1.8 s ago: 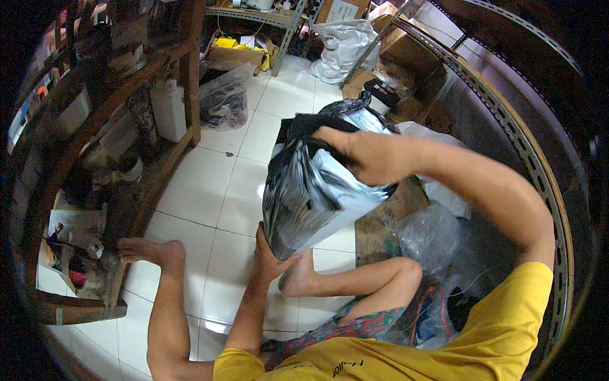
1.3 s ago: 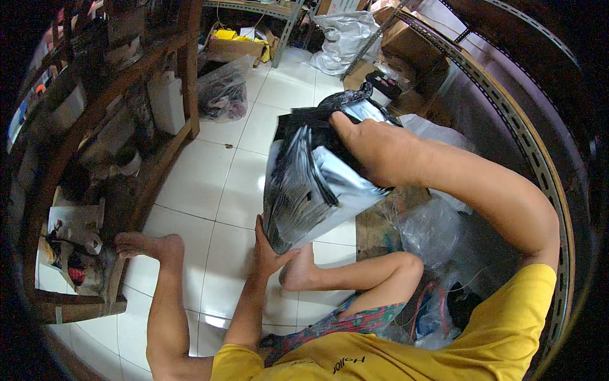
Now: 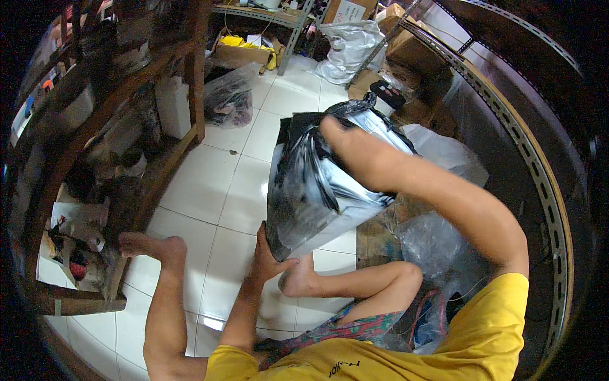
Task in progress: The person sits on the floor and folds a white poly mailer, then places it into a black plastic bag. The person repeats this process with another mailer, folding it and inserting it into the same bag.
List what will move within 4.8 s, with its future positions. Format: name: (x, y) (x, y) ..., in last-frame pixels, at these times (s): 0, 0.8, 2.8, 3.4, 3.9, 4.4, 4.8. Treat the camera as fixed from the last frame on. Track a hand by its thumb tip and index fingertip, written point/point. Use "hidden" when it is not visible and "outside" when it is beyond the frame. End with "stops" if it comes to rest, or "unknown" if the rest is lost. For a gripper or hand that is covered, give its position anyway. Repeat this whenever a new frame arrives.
right hand: (344, 160)/(337, 135) (356, 149)/(353, 136) (317, 121)/(325, 92) (341, 147)/(331, 80) (304, 119)/(305, 67) (373, 151)/(350, 70) (356, 114)/(347, 54)

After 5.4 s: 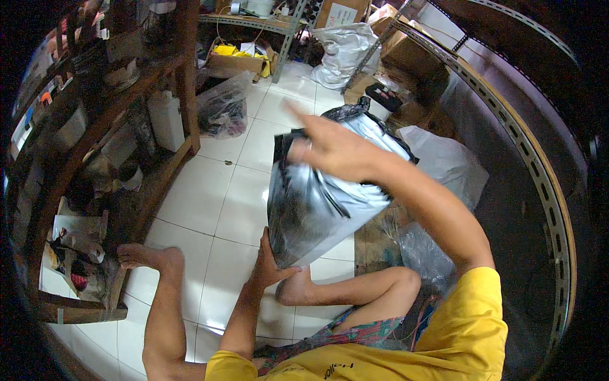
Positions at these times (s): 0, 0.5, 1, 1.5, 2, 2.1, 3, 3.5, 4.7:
left hand: (299, 271)/(265, 228) (304, 270)/(268, 229) (304, 270)/(268, 230) (304, 269)/(267, 228) (304, 270)/(266, 228) (305, 268)/(266, 230) (304, 265)/(260, 231) (311, 260)/(265, 230) (312, 259)/(269, 229)
right hand: (296, 135)/(299, 88) (366, 170)/(366, 153) (373, 179)/(369, 172) (362, 173)/(351, 161) (339, 168)/(314, 138) (323, 178)/(299, 157) (346, 187)/(310, 157) (360, 171)/(350, 145) (341, 146)/(340, 133)

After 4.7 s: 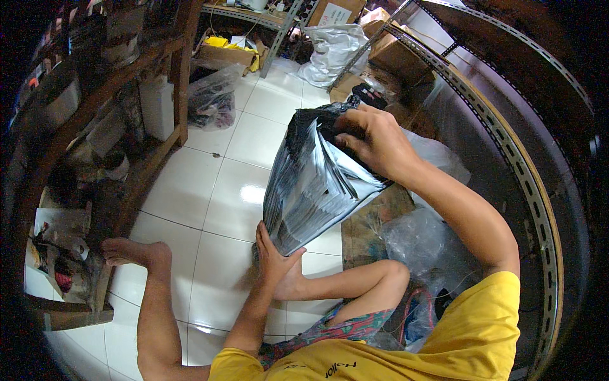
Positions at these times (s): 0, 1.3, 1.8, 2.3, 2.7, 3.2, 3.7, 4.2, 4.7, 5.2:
stack of white poly mailers with black flaps: (316, 179) (320, 185) (327, 188) (328, 193) (323, 179) (321, 183) (325, 182) (321, 181) (324, 183) (325, 186)
right hand: (344, 138)/(343, 125) (354, 169)/(321, 140) (350, 166)/(323, 139) (361, 169)/(324, 154) (363, 148)/(353, 126) (354, 154)/(332, 123) (344, 153)/(332, 132) (343, 142)/(336, 124) (343, 154)/(322, 144) (356, 144)/(358, 120)

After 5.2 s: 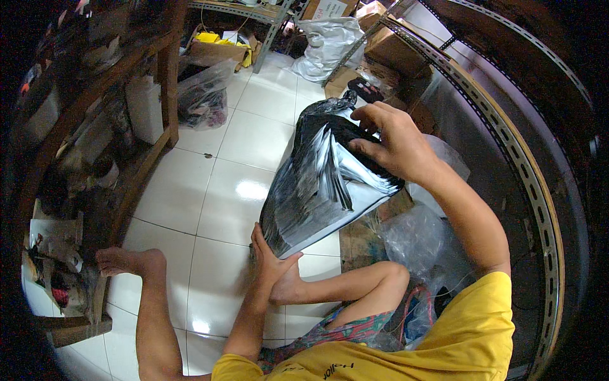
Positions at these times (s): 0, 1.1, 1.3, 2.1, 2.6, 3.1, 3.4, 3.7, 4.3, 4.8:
stack of white poly mailers with black flaps: (323, 189) (327, 189) (313, 185) (320, 181) (329, 187) (313, 174) (315, 178) (313, 180) (320, 186) (317, 176)
right hand: (356, 146)/(358, 119) (361, 150)/(333, 124) (331, 150)/(302, 129) (357, 159)/(339, 130) (381, 167)/(374, 144) (343, 164)/(325, 138) (348, 137)/(344, 112) (349, 136)/(348, 120) (358, 165)/(341, 131) (349, 154)/(333, 130)

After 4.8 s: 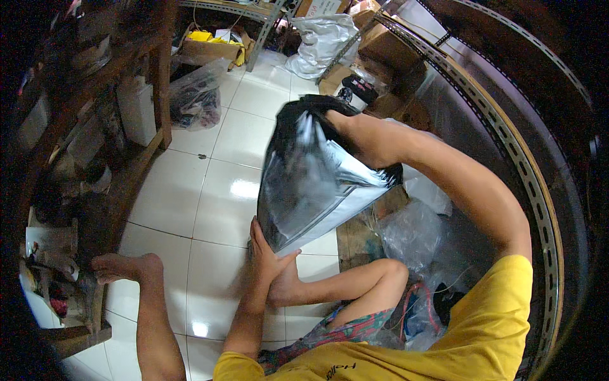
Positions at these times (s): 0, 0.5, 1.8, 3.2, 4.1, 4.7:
stack of white poly mailers with black flaps: (316, 175) (317, 174) (313, 176) (311, 171) (327, 182) (318, 172)
right hand: (349, 152)/(332, 129) (337, 152)/(323, 114) (350, 133)/(350, 117) (359, 144)/(356, 124) (369, 152)/(361, 125) (337, 135)/(318, 111)

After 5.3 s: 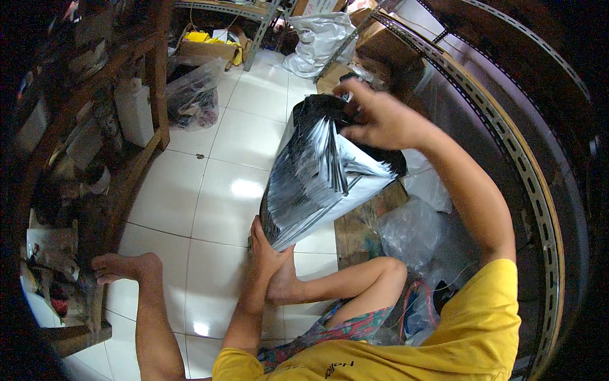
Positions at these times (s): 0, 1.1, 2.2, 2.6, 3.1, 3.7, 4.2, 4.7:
stack of white poly mailers with black flaps: (322, 173) (306, 167) (305, 173) (306, 173) (295, 166) (236, 249) (241, 252) (242, 251)
left hand: (291, 244)/(253, 215) (286, 245)/(253, 213) (285, 250)/(248, 210) (265, 229)/(251, 199) (256, 196)/(246, 189) (208, 261)/(201, 258) (211, 270)/(199, 262) (208, 264)/(200, 263)
right hand: (340, 127)/(337, 91) (316, 91)/(319, 65) (357, 216)/(378, 183) (274, 239)/(311, 213) (300, 221)/(303, 215) (267, 236)/(266, 226) (253, 259)/(244, 250) (284, 232)/(296, 220)

